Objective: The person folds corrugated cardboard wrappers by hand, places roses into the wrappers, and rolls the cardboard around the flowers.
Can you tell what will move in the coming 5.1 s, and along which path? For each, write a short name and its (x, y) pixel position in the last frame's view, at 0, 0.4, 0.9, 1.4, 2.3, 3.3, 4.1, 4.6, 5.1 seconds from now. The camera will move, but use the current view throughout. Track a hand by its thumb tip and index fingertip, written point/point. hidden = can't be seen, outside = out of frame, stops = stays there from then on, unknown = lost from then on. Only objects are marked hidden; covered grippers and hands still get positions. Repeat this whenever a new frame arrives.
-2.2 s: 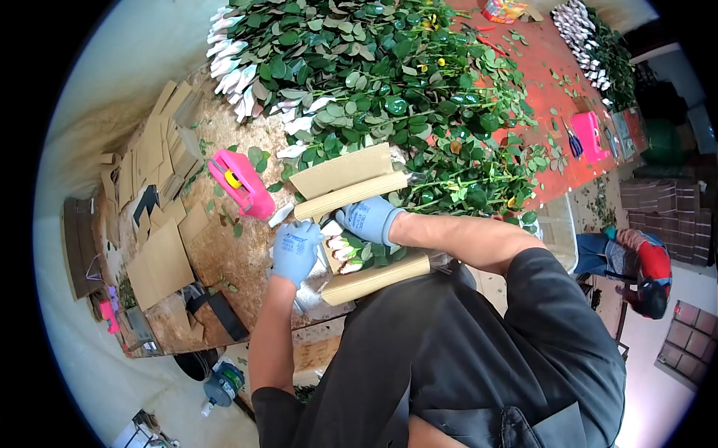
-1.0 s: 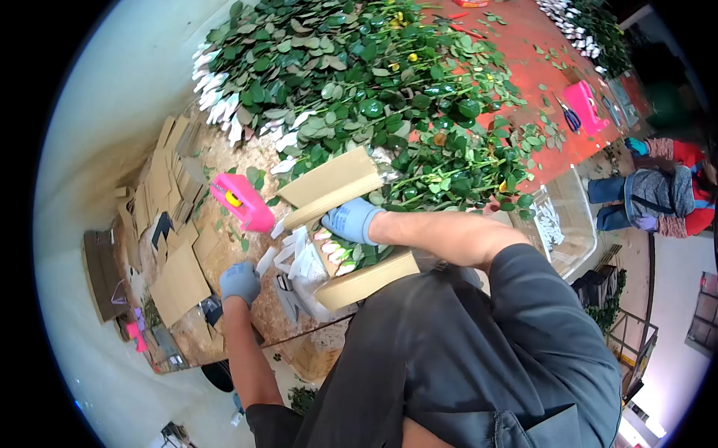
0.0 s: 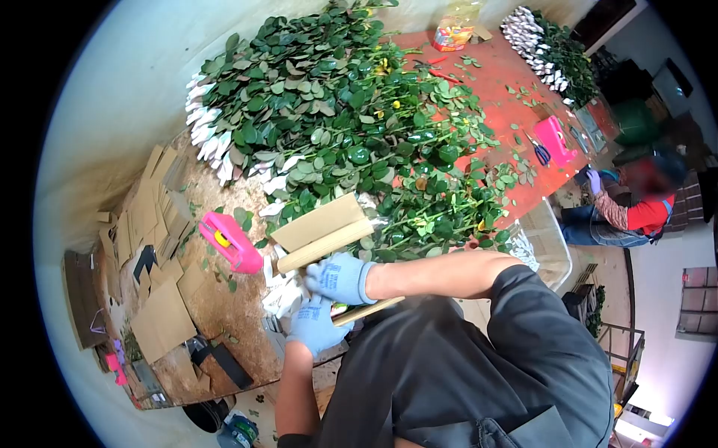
long-stemmed rose: (325, 194) (325, 194) (327, 185) (320, 223) (353, 261) (349, 270) (349, 271) (347, 255) (347, 255)
left hand: (353, 323)/(333, 290) (350, 325)/(328, 290) (350, 325)/(328, 292) (349, 325)/(324, 289) (355, 322)/(327, 283) (281, 291)/(279, 291) (331, 297)/(327, 272) (328, 296)/(323, 271) (315, 312)/(303, 290)
right hand: (322, 286)/(313, 277) (359, 178)/(358, 173) (365, 175)/(364, 172) (411, 164)/(391, 153) (331, 273)/(328, 265) (329, 265)/(325, 258) (333, 271)/(323, 259) (381, 250)/(380, 243) (389, 264)/(385, 246)

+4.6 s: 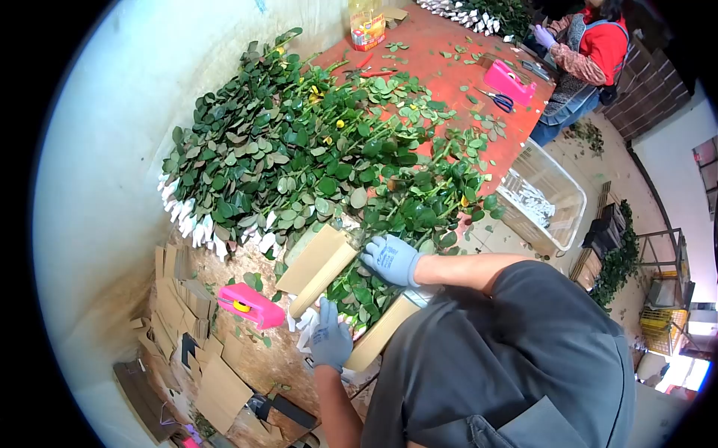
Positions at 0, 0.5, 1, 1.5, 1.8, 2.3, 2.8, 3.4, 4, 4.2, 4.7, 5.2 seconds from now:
large corrugated cardboard sheet: (310, 259) (310, 259) (309, 258) (288, 277) (375, 335) (373, 307) (362, 298) stops
curled corrugated cardboard wrapper: (353, 305) (354, 305) (321, 271) stops
bunch of white paper bud sleeves: (305, 327) (305, 327) (305, 327) (305, 327) (305, 327) (305, 327) (305, 327) (300, 319) (368, 432) hidden hidden hidden
left hand: (343, 323)/(332, 303) (334, 341)/(319, 325) (370, 373)/(349, 363) (307, 358)/(278, 347) (319, 357)/(316, 346) (323, 370)/(320, 353) (342, 342)/(341, 335) (313, 323)/(307, 313) (372, 431)/(361, 425) (335, 401)/(324, 398) (243, 367)/(231, 364) (241, 352)/(223, 340)
right hand: (374, 264)/(370, 259) (380, 277)/(370, 262) (328, 238)/(319, 220) (298, 252)/(291, 243) (371, 301)/(338, 307) (356, 336)/(346, 311) (356, 332)/(350, 312) (354, 333)/(348, 312) (357, 332)/(348, 312) (354, 333)/(347, 311) (352, 337)/(347, 311) (349, 336)/(347, 310)

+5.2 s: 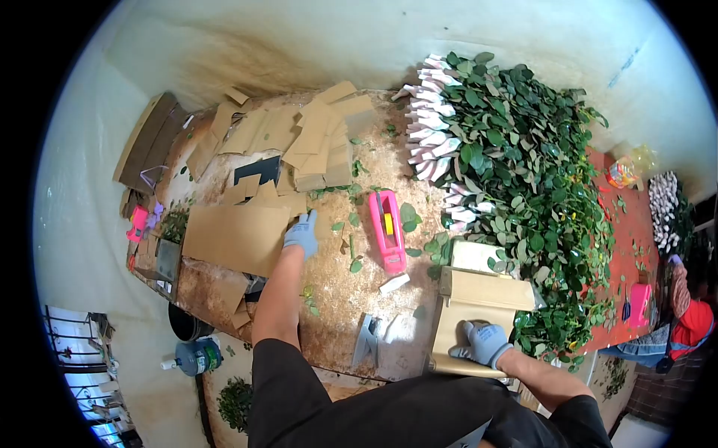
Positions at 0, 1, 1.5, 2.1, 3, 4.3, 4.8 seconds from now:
small cardboard divider: (315, 215) (329, 260) (329, 260) (329, 260) (329, 260) (366, 307) (363, 309)
small rectangular cardboard piece: (291, 204) (291, 204) (310, 253) (315, 260) (315, 260) (340, 313) (344, 326)
small tan cardboard piece: (265, 195) (265, 195) (265, 195) (269, 195) (305, 224) (349, 297) (350, 307)
left hand: (315, 241)/(311, 213) (274, 211)/(261, 207) (299, 236)/(299, 233) (281, 216)/(265, 192) (300, 230)/(285, 209) (365, 305)/(375, 277) (363, 297)/(365, 289)

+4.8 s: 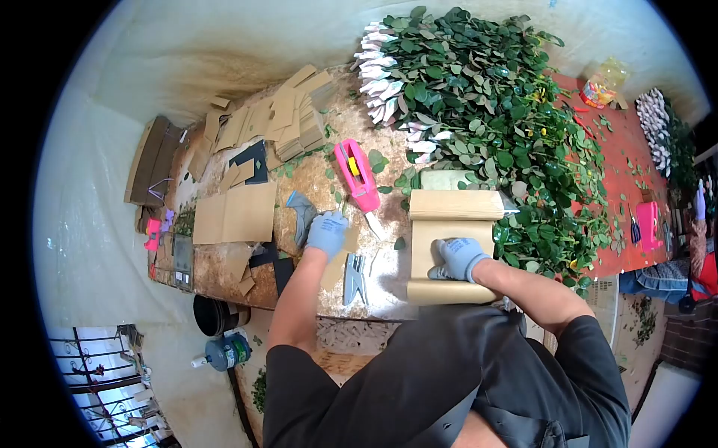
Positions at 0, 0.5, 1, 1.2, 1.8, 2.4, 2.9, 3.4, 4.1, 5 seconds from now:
small cardboard divider: (340, 243) (346, 234) (428, 248) (438, 247) stops
left hand: (342, 236)/(343, 228) (339, 240)/(338, 227) (420, 247)/(422, 239) (430, 248)/(426, 249) (444, 288)/(441, 267) (444, 293)/(441, 275) (443, 294)/(439, 277) (443, 296)/(438, 278) (446, 298)/(439, 284) (438, 292)/(436, 284)
right hand: (433, 273)/(442, 253) (433, 273)/(442, 251) (445, 274)/(439, 250) (450, 269)/(450, 255) (447, 253)/(455, 255) (447, 250)/(461, 237) (445, 250)/(459, 235) (446, 252)/(447, 225) (448, 253)/(446, 227) (440, 245)/(439, 226)

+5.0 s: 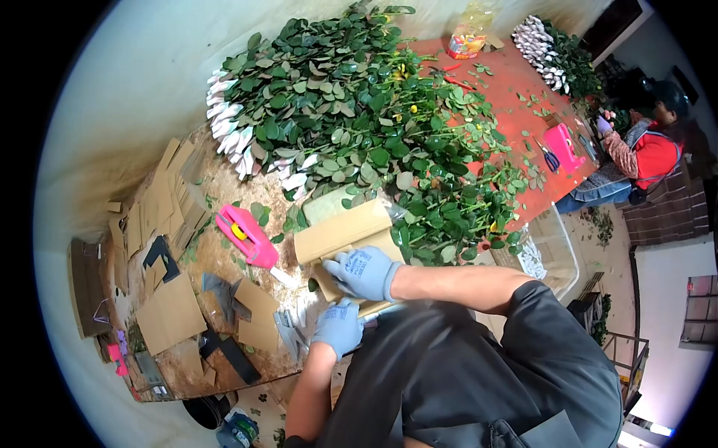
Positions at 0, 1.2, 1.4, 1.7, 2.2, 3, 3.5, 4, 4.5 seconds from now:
long-stemmed rose: (353, 171) (347, 143) (349, 115) (358, 92) (371, 131) (381, 272) (378, 292) stops
left hand: (362, 321)/(358, 313) (360, 320)/(356, 312) (360, 321)/(355, 311) (362, 319)/(354, 309) (362, 318)/(354, 311) (360, 321)/(356, 311) (330, 303)/(329, 302) (330, 313)/(325, 315) (362, 327)/(360, 303)
right hand: (340, 280)/(330, 262) (359, 136)/(357, 131) (367, 111)/(358, 101) (397, 99)/(385, 88) (402, 125)/(395, 116) (362, 287)/(357, 273) (356, 297)/(351, 293) stops

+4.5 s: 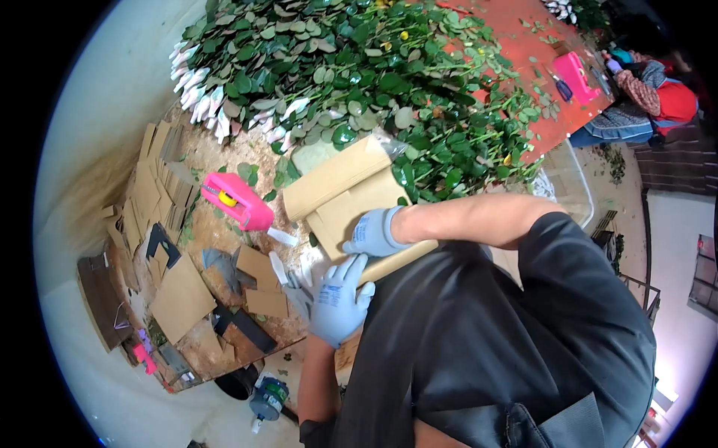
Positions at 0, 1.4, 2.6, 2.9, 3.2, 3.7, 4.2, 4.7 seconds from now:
long-stemmed rose: hidden (331, 106) (380, 229) (379, 232) (381, 231) (375, 235) (381, 229) (381, 229)
long-stemmed rose: hidden hidden (352, 106) (352, 106) (352, 106) (352, 106) (352, 106) (374, 119)
left hand: (368, 286)/(364, 258) (362, 278)/(361, 257) (366, 276)/(362, 258) (358, 274)/(349, 256) (340, 256)/(332, 251) (285, 277)/(275, 275) (367, 282)/(358, 254) (366, 280)/(358, 255)
right hand: (361, 253)/(354, 248) (350, 110)/(344, 96) (359, 238)/(354, 231) (360, 241)/(353, 236) (360, 239)/(352, 234) (358, 239)/(352, 234) (346, 228)/(342, 222) (359, 112)/(360, 111)

